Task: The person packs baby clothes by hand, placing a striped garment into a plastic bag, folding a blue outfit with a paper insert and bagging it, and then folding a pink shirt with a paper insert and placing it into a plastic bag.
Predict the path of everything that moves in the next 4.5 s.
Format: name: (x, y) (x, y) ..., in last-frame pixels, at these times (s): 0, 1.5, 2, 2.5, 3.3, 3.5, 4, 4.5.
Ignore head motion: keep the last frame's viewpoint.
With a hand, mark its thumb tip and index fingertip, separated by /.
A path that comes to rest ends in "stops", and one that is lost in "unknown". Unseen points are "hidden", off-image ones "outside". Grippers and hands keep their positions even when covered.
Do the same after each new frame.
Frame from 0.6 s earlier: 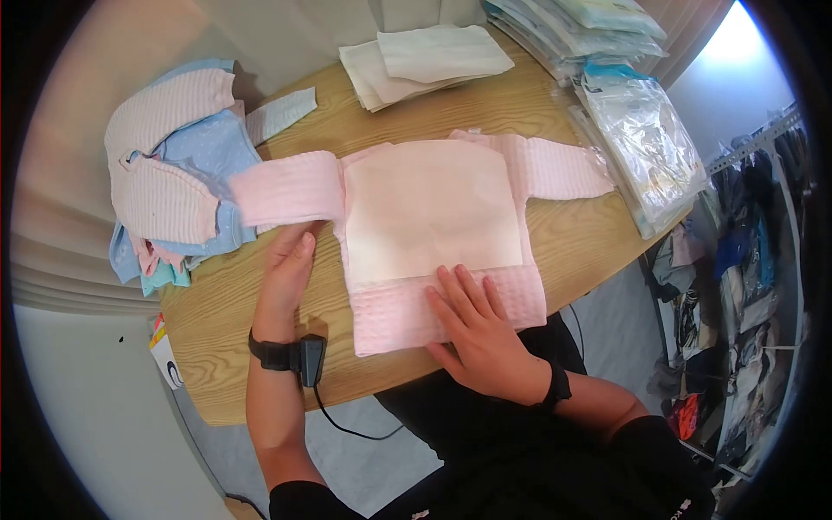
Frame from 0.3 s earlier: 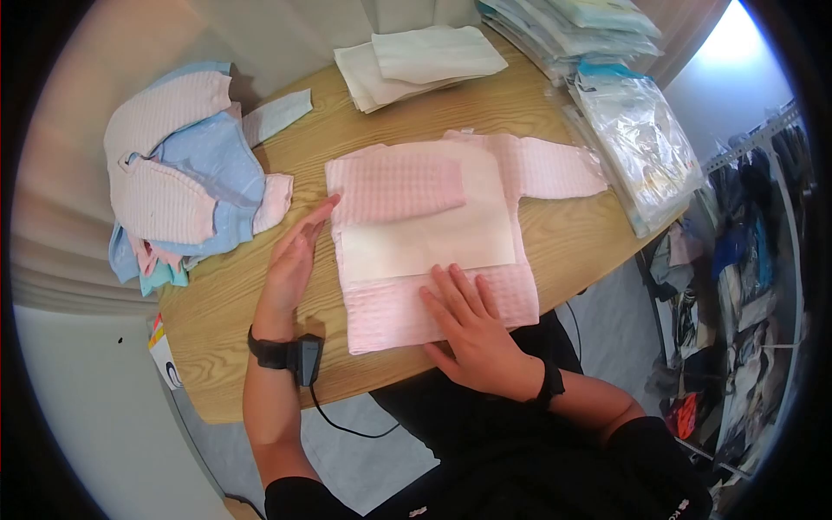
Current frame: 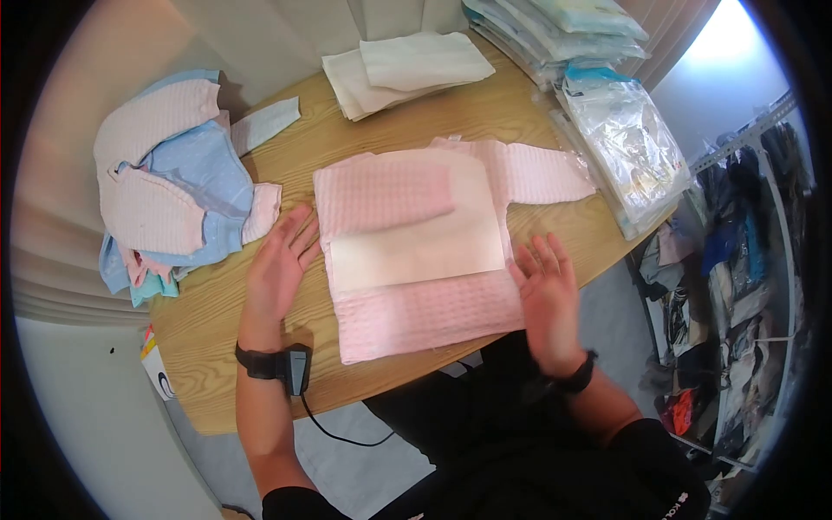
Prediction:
pink baby shirt: (419, 247) (438, 255) (475, 261) (482, 249) (481, 264) (487, 258) (467, 233) (467, 188)
white paper insert: (416, 240) (435, 258) (406, 280) hidden hidden hidden hidden hidden
plastic bag with yellow label: (627, 143) (627, 143) (627, 143) (627, 143) (627, 143) (627, 143) (627, 143) (491, 288)
left hand: (270, 235)/(299, 207) (385, 366)/(354, 275) (426, 379)/(423, 345) (437, 320)/(442, 287) (480, 339)/(514, 278) (491, 334)/(523, 270) (507, 309)/(504, 237) (469, 344)/(439, 308)
right hand: (537, 272)/(545, 234) (545, 336)/(527, 316) (565, 315)/(578, 274) (564, 311)/(577, 268) (556, 289)/(531, 263) (568, 289)/(543, 262) (653, 240)/(644, 202) (591, 430)/(557, 429)

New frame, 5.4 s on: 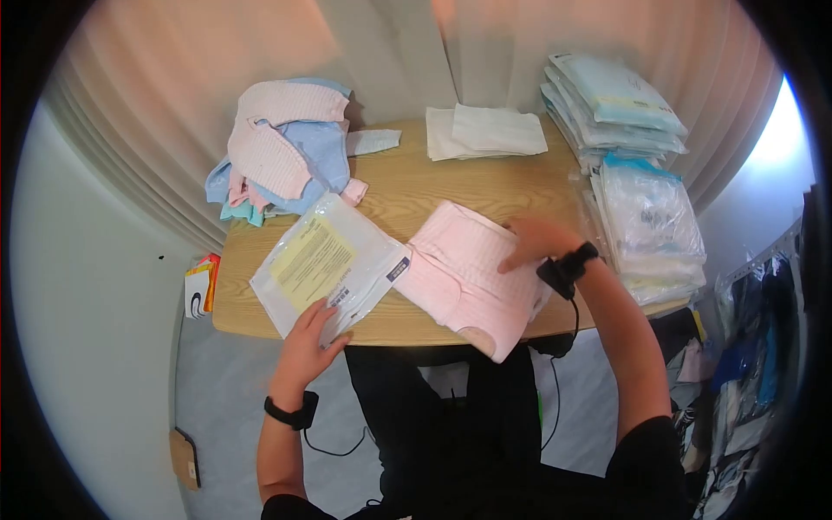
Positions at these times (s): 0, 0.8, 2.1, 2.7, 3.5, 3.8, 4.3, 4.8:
pink baby shirt: (471, 276) (526, 357) (534, 321) (515, 279) (498, 277) (498, 276) (489, 278) (489, 275)
plastic bag with yellow label: (328, 266) (384, 262) (444, 256) (429, 238) (429, 242) (428, 253) (428, 261) (421, 264)
left hand: (340, 336)/(332, 313) (386, 324)/(404, 295) (451, 360)/(472, 342) (453, 341)/(472, 318) (417, 328)/(426, 307) (435, 344)/(451, 326) (457, 305)/(453, 271) (456, 311)/(466, 276)
right hand: (504, 267)/(505, 236) (565, 375)/(560, 346) (557, 339)/(558, 315) (533, 300)/(539, 279) (504, 314)/(509, 289) (502, 316)/(509, 290) (475, 326)/(476, 304) (468, 334)/(471, 306)

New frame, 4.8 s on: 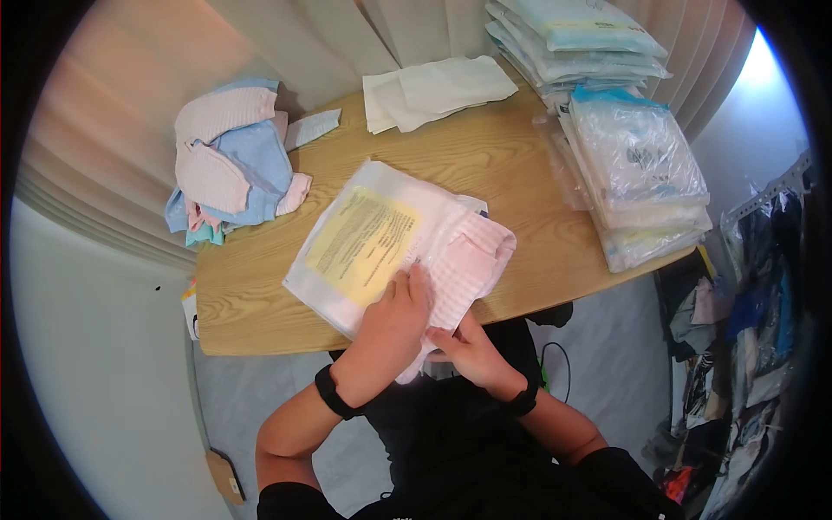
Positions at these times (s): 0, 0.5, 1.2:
pink baby shirt: (442, 260) (433, 247) (606, 220)
plastic bag with yellow label: (381, 250) (403, 248) (604, 210)
left hand: (412, 307)/(414, 266) (428, 324)/(434, 278) (343, 352)/(318, 328)
right hand: (429, 331)/(432, 296) (425, 310)/(421, 279) (596, 304)/(602, 277)

